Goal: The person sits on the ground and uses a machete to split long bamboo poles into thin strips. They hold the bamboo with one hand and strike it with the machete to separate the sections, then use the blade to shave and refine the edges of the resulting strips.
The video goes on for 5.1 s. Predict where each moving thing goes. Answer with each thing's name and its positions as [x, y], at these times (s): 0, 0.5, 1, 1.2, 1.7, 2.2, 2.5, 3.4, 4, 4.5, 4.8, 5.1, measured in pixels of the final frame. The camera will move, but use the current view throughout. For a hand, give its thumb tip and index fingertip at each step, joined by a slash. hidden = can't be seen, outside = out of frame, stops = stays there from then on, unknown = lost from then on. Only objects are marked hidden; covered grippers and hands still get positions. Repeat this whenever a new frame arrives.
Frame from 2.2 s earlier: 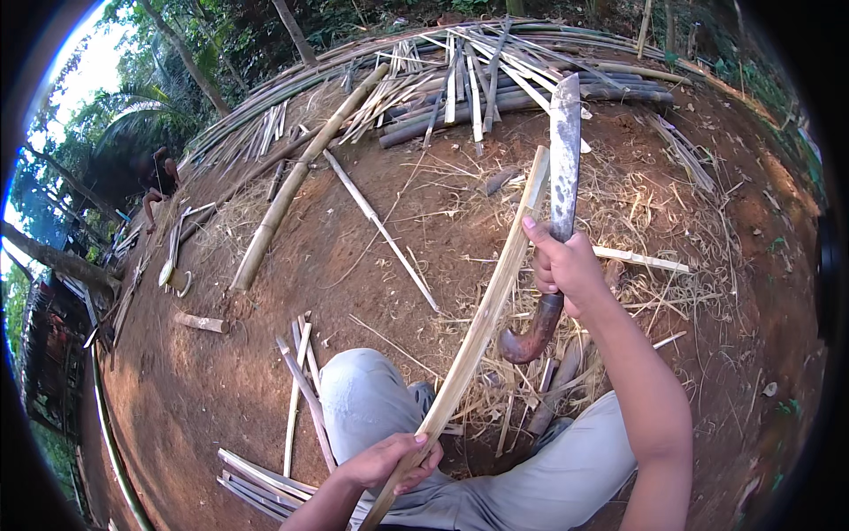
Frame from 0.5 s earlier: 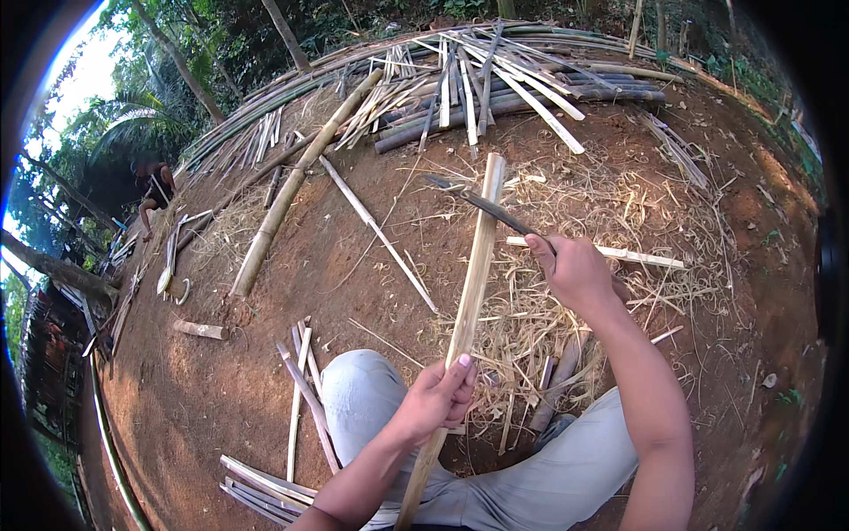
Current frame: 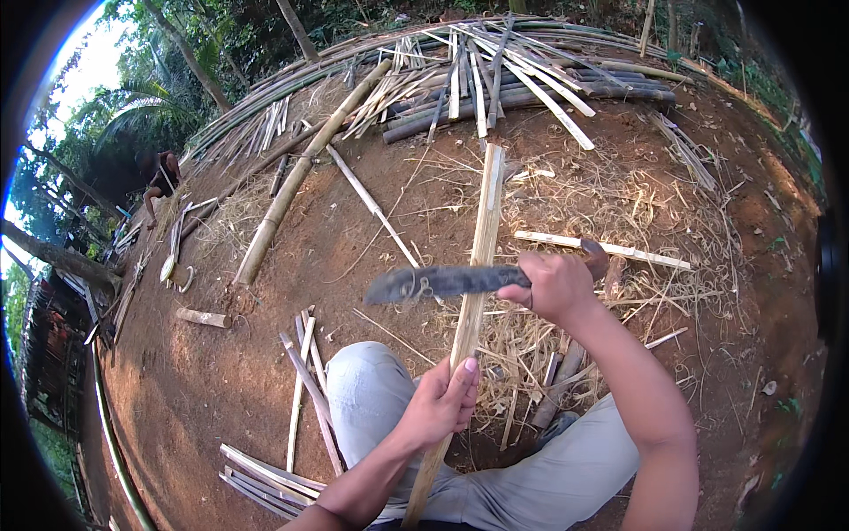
machete with curved wooden handle: [494, 277] [510, 240] [572, 181] [547, 204] [448, 357] [460, 328] [461, 316] [467, 296] [540, 212] [510, 230] [547, 233] [486, 258]
bamboo strip, pale inside with grey skin: [467, 335] [476, 355] [475, 359] [442, 345] [455, 325] [464, 311] [455, 328] [456, 334] [454, 327] [468, 341] [479, 336] [461, 323]
left hand: [468, 361]/[469, 385] [476, 371]/[479, 394] [464, 384]/[467, 407] [442, 354]/[457, 374] [451, 362]/[456, 386] [465, 354]/[469, 372] [465, 361]/[471, 368] [462, 369]/[466, 373] [456, 361]/[469, 368] [461, 367]/[484, 359] [444, 431]/[462, 445] [445, 386]/[457, 405]
right hand: [503, 278]/[542, 272] [515, 247]/[547, 265] [558, 204]/[580, 240] [554, 216]/[573, 258] [446, 378]/[497, 350] [462, 336]/[508, 326] [472, 315]/[517, 305] [475, 281]/[514, 275] [547, 217]/[567, 267] [504, 241]/[522, 276] [507, 242]/[515, 263] [501, 285]/[518, 297]

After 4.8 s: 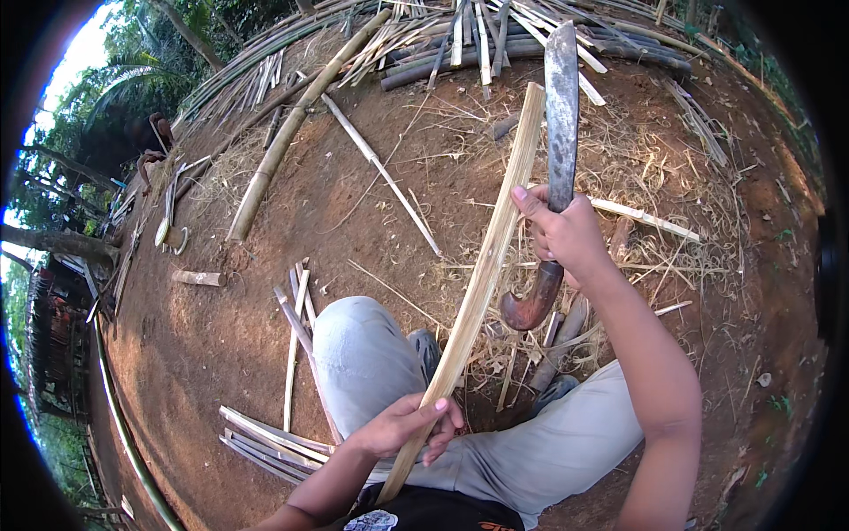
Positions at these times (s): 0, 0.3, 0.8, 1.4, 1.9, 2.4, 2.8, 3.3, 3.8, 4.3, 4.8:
machete with curved wooden handle: [560, 183] [491, 206] [438, 311] [479, 208] [448, 273] [498, 183] [486, 204] [541, 175] [551, 170] [537, 169] [558, 176]
bamboo strip, pale inside with grey skin: [480, 292] [461, 276] [446, 239] [446, 245] [447, 253] [458, 271] [436, 280] [424, 274] [445, 273] [450, 276] [453, 287]
left hand: [439, 395]/[457, 410] [441, 345]/[454, 367] [443, 321]/[445, 332] [449, 319]/[453, 338] [435, 323]/[442, 345] [451, 348]/[455, 371] [425, 352]/[431, 378] [402, 347]/[412, 376] [407, 340]/[429, 371] [418, 353]/[433, 371] [431, 366]/[418, 364]
right hand: [516, 190]/[523, 214] [507, 236]/[525, 251] [472, 279]/[480, 286] [513, 226]/[515, 235] [489, 269]/[495, 276] [528, 211]/[529, 219] [521, 222]/[521, 229] [560, 210]/[562, 212] [522, 190]/[538, 214] [476, 217]/[491, 224] [510, 193]/[516, 207]

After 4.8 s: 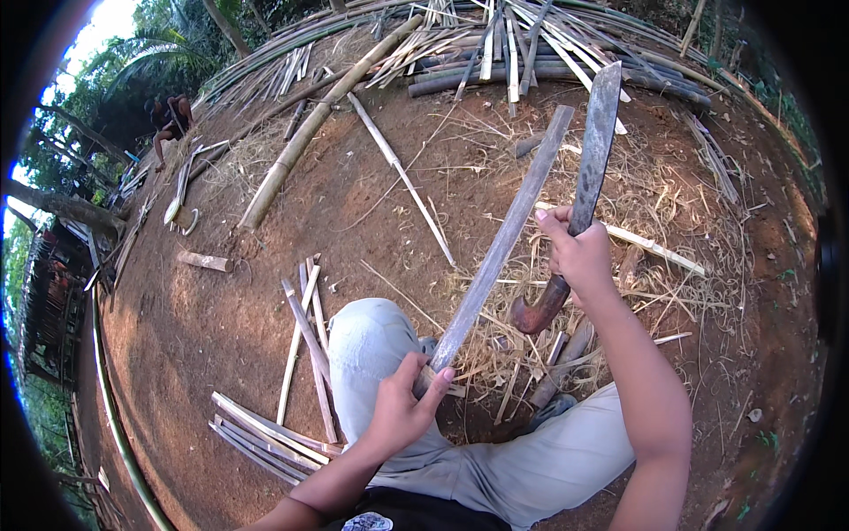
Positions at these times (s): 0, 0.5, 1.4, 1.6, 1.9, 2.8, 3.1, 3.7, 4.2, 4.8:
machete with curved wooden handle: [585, 202] [590, 204] [385, 329] [404, 326] [455, 237] [597, 151] [619, 182] [522, 168] [540, 182] [556, 215]
bamboo strip, pale inside with grey skin: [475, 299] [374, 254] [389, 251] [427, 261] [439, 280] [463, 307] [360, 281] [393, 306] [401, 318] [431, 348]
left hand: [446, 373]/[433, 370] [358, 355]/[347, 354] [369, 363]/[390, 368] [400, 382]/[400, 356] [404, 399]/[397, 362] [383, 430]/[386, 400] [328, 390]/[347, 391] [324, 414]/[342, 418] [319, 426]/[338, 428] [411, 372]/[425, 394]
right hand: [539, 214]/[543, 227] [569, 225]/[572, 235] [385, 349]/[442, 325] [400, 343]/[458, 321] [458, 259]/[506, 263] [608, 165]/[613, 208] [621, 170]/[615, 215] [506, 151]/[496, 176] [504, 166]/[503, 178] [526, 204]/[519, 228]

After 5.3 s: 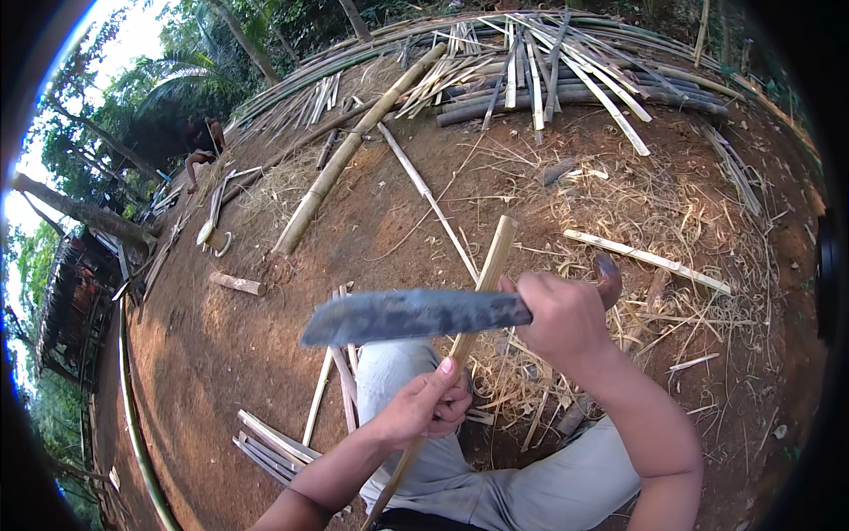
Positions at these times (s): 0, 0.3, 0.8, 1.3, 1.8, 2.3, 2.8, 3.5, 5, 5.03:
machete with curved wooden handle: [484, 309] [483, 312] [489, 301] [605, 184] [541, 243] [466, 351] [541, 211] [562, 209] [466, 337] [473, 315]
bamboo strip, pale inside with grey skin: [458, 358] [459, 359] [465, 361] [455, 366] [470, 363] [464, 338] [481, 348] [470, 343] [465, 311] [469, 311]
left hand: [444, 353]/[443, 401] [453, 376]/[448, 418] [449, 357]/[469, 393] [442, 355]/[459, 388] [455, 352]/[477, 385] [461, 347]/[469, 371] [475, 358]/[480, 381] [468, 349]/[475, 368] [444, 345]/[461, 383] [449, 349]/[464, 387]
right hand: [511, 282]/[528, 297] [537, 266]/[541, 274] [539, 284]/[539, 290] [594, 221]/[603, 232] [505, 273]/[512, 297] [500, 333]/[505, 336] [575, 228]/[574, 236] [532, 253]/[548, 266] [505, 288]/[515, 301] [516, 274]/[526, 287]

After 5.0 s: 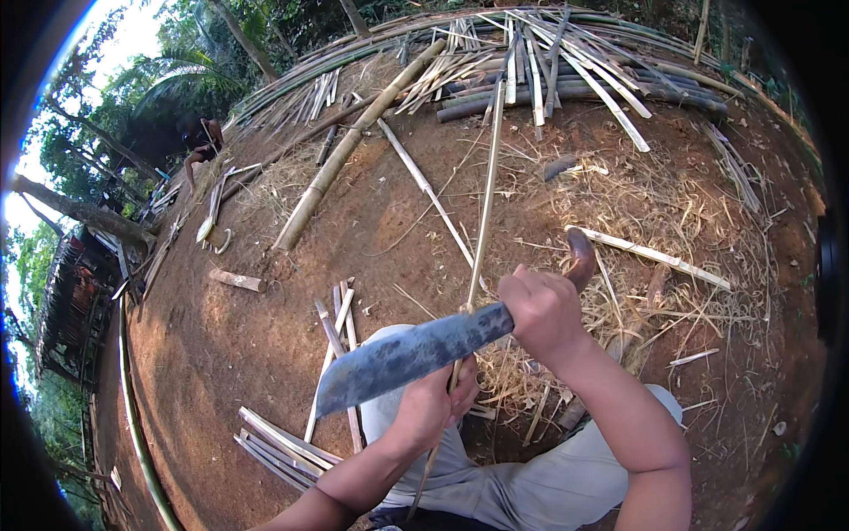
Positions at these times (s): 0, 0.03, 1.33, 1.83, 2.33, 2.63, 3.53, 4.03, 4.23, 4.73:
machete with curved wooden handle: [471, 329] [478, 307] [594, 204] [563, 236] [467, 355] [506, 274] [574, 211] [507, 269] [575, 184] [612, 182]
bamboo strip, pale inside with grey skin: [471, 303] [474, 303] [505, 307] [475, 308] [476, 301] [486, 305] [485, 317] [480, 317] [494, 322] [380, 286]
left hand: [450, 336]/[466, 375] [454, 340]/[469, 379] [481, 338]/[482, 379] [465, 320]/[478, 347] [455, 329]/[473, 358] [462, 342]/[478, 379] [481, 342]/[483, 357] [480, 367]/[478, 380] [495, 390]/[494, 400] [391, 323]/[394, 330]
right hand: [510, 280]/[520, 294] [521, 267]/[531, 279] [596, 225]/[598, 226] [566, 268]/[577, 271] [504, 323]/[507, 327] [541, 261]/[547, 263] [582, 241]/[586, 245] [540, 278]/[548, 279] [584, 209]/[588, 217] [604, 214]/[611, 220]

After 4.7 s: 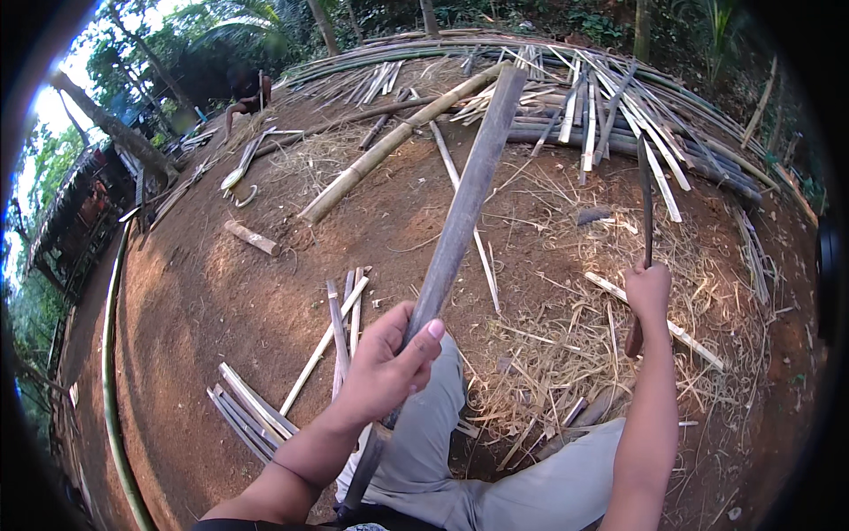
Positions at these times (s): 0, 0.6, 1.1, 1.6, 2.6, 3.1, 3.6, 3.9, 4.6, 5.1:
machete with curved wooden handle: [649, 246] [668, 285] [653, 284] [631, 294] [606, 413] [634, 410] [656, 443] [646, 458] [653, 342] [626, 339]
bamboo strip, pale inside with grey skin: [435, 285] [333, 382] [301, 400] [275, 429] hidden hidden hidden hidden hidden hidden
second bamboo strip, pale inside with grey skin: [657, 319] [657, 319] [657, 319] [657, 319] [657, 319] [657, 319] [655, 330] [658, 323] [589, 313] [571, 349]
left hand: [438, 322]/[436, 330] [338, 351]/[325, 351] [297, 382]/[288, 386] [252, 416]/[243, 416] [218, 502]/[219, 488] [636, 56]/[649, 69] [610, 306]/[616, 295] [612, 307]/[604, 301] [550, 344]/[538, 347] [563, 367]/[564, 381]
right hand: [633, 272]/[638, 280] [659, 302]/[667, 301] [652, 312]/[660, 312] [633, 307]/[636, 306] [614, 431]/[620, 429] [628, 406]/[624, 410] [655, 438]/[652, 439] [643, 453]/[640, 453] [651, 361]/[649, 373] [607, 319]/[611, 334]

